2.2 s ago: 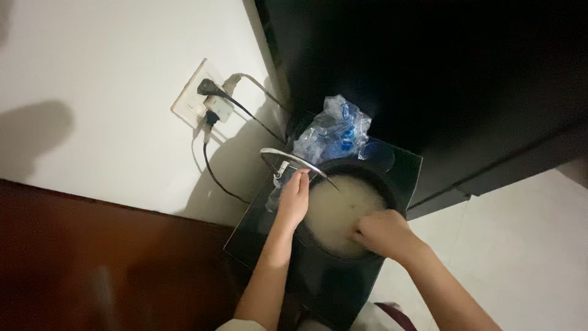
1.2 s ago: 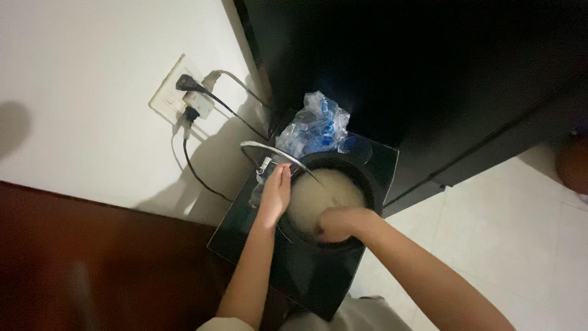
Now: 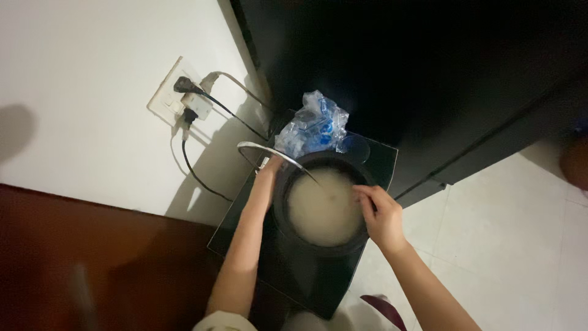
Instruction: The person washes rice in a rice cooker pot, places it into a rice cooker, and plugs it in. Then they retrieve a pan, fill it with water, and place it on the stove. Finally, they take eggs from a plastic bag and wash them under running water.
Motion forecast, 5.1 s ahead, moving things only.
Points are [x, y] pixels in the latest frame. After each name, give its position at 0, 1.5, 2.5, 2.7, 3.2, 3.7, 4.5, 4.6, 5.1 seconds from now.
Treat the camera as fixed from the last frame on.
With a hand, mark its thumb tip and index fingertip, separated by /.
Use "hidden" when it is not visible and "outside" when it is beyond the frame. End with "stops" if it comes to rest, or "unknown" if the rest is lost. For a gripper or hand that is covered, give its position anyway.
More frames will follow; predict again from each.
black rice cooker pot: [324, 202] [324, 202] [328, 204] [342, 213] [471, 223] outside outside outside outside
left hand: [281, 166]/[283, 153] [276, 151]/[282, 147] [266, 194]/[271, 166] [276, 201]/[274, 173] [421, 175]/[421, 172] outside outside outside outside
right hand: [362, 194]/[356, 188] [363, 196]/[362, 187] [365, 225]/[370, 189] [383, 234]/[382, 199] [523, 261]/[514, 231] outside outside outside outside

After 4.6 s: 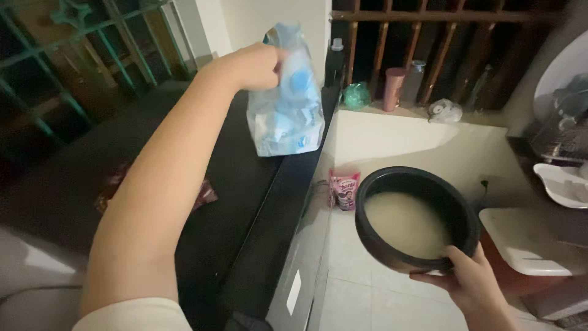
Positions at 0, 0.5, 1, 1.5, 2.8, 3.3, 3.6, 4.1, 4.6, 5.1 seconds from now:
black rice cooker pot: [416, 220] [411, 221] [410, 225] [411, 237] [395, 254] [399, 254] [458, 261] outside outside outside
plastic bag with blue tissue pack: [286, 95] [281, 100] [263, 101] [270, 115] [264, 116] hidden hidden hidden hidden hidden
white paper tissue: hidden hidden hidden hidden hidden hidden hidden [566, 187] outside outside
left hand: [270, 78]/[287, 63] [286, 46]/[310, 42] [248, 37]/[240, 24] [278, 85]/[279, 85] [251, 106]/[255, 104] unknown
right hand: [443, 248]/[448, 230] [435, 245]/[438, 231] [436, 253]/[441, 236] [441, 265]/[448, 245] [424, 279]/[429, 258] [433, 279]/[434, 256] [504, 290]/[500, 260] outside outside outside

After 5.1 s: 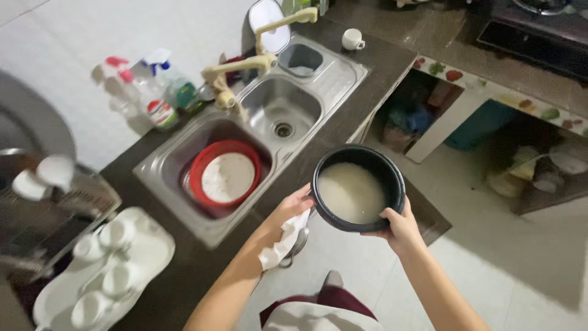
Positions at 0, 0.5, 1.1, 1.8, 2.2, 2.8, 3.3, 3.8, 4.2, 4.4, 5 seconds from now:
black rice cooker pot: [358, 188] [381, 88] [377, 75] stops
white paper tissue: [286, 239] [329, 119] [334, 113] [343, 116] [331, 119] [328, 125] [332, 122] [332, 122] [326, 126] [326, 127] [329, 121]
left hand: [312, 204]/[322, 184] [350, 90]/[353, 90] [348, 89]/[346, 89] [324, 95]/[326, 96] [309, 99]/[312, 100] [305, 106]/[308, 106] [311, 102]/[314, 103] [312, 102]/[315, 103] [307, 106]/[309, 107] [308, 107]/[310, 109] [312, 101]/[314, 103]
right hand: [382, 215]/[391, 187] [399, 109]/[406, 96] [396, 86]/[401, 77] [356, 93]/[366, 80] [349, 97]/[347, 91] [363, 76]/[360, 79] [363, 95]/[360, 89] [352, 100]/[349, 102] [360, 79]/[358, 82] [373, 80]/[371, 81] [366, 108]/[369, 113]

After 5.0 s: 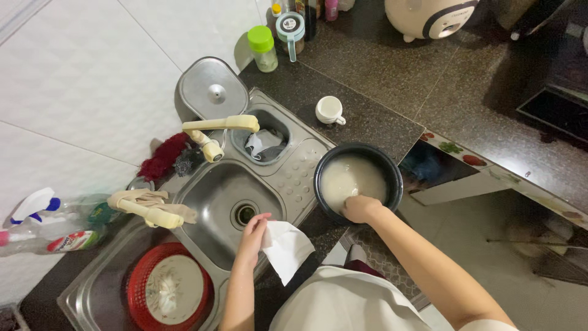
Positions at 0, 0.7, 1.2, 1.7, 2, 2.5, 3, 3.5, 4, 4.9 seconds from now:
left hand: [265, 219]/[271, 215] [251, 223]/[257, 218] [256, 221]/[262, 216] [260, 221]/[267, 216] stops
right hand: [345, 210]/[351, 209] [337, 164]/[335, 169] [337, 183]/[343, 169] [325, 197]/[332, 206] [329, 171]/[324, 183] [351, 155]/[358, 159] [329, 204]/[339, 198] [339, 199]/[348, 202] [345, 168]/[361, 158] [350, 164]/[347, 162]

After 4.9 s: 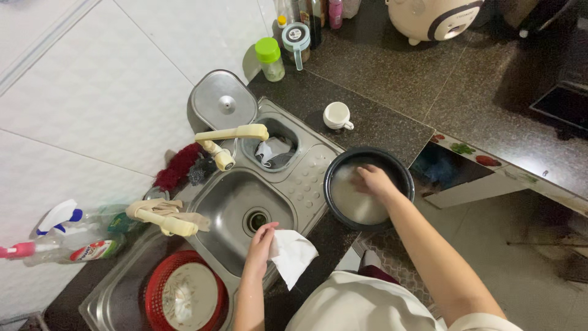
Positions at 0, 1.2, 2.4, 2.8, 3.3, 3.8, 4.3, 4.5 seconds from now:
white paper tissue: [293, 256] [293, 198] [297, 212] [289, 201] [287, 204] [288, 204] [281, 208] [283, 209]
left hand: [272, 228]/[278, 225] [269, 189]/[271, 181] [274, 199]/[278, 194] [275, 201]/[274, 195] [271, 203]/[273, 197] [271, 205]/[274, 200] [263, 212]/[266, 209] [265, 212]/[267, 209]
right hand: [359, 168]/[356, 167] [337, 180]/[332, 188] [330, 198]/[335, 207] [360, 175]/[363, 189] [375, 151]/[359, 153] [369, 199]/[359, 192] [359, 198]/[363, 199] [363, 196]/[364, 198]

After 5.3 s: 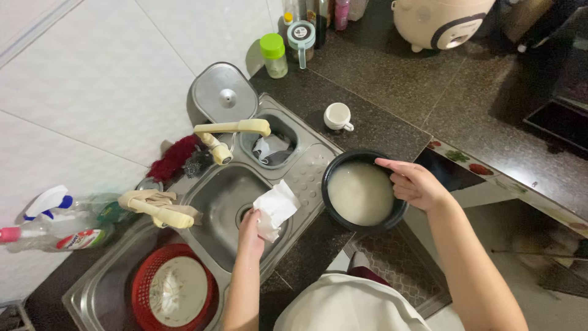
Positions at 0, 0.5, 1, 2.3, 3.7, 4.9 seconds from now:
white paper tissue: [276, 207] [278, 209] [272, 213] [191, 246] [398, 104] [398, 104]
left hand: [257, 212]/[260, 207] [260, 213]/[263, 207] [253, 219]/[256, 214] [182, 219]/[174, 223] [182, 217]/[186, 213] [185, 234]/[204, 216]
right hand: [394, 165]/[379, 162] [368, 189]/[363, 189] [371, 193]/[364, 192] [317, 202]/[314, 196] [285, 163]/[280, 170] [232, 196]/[221, 205]

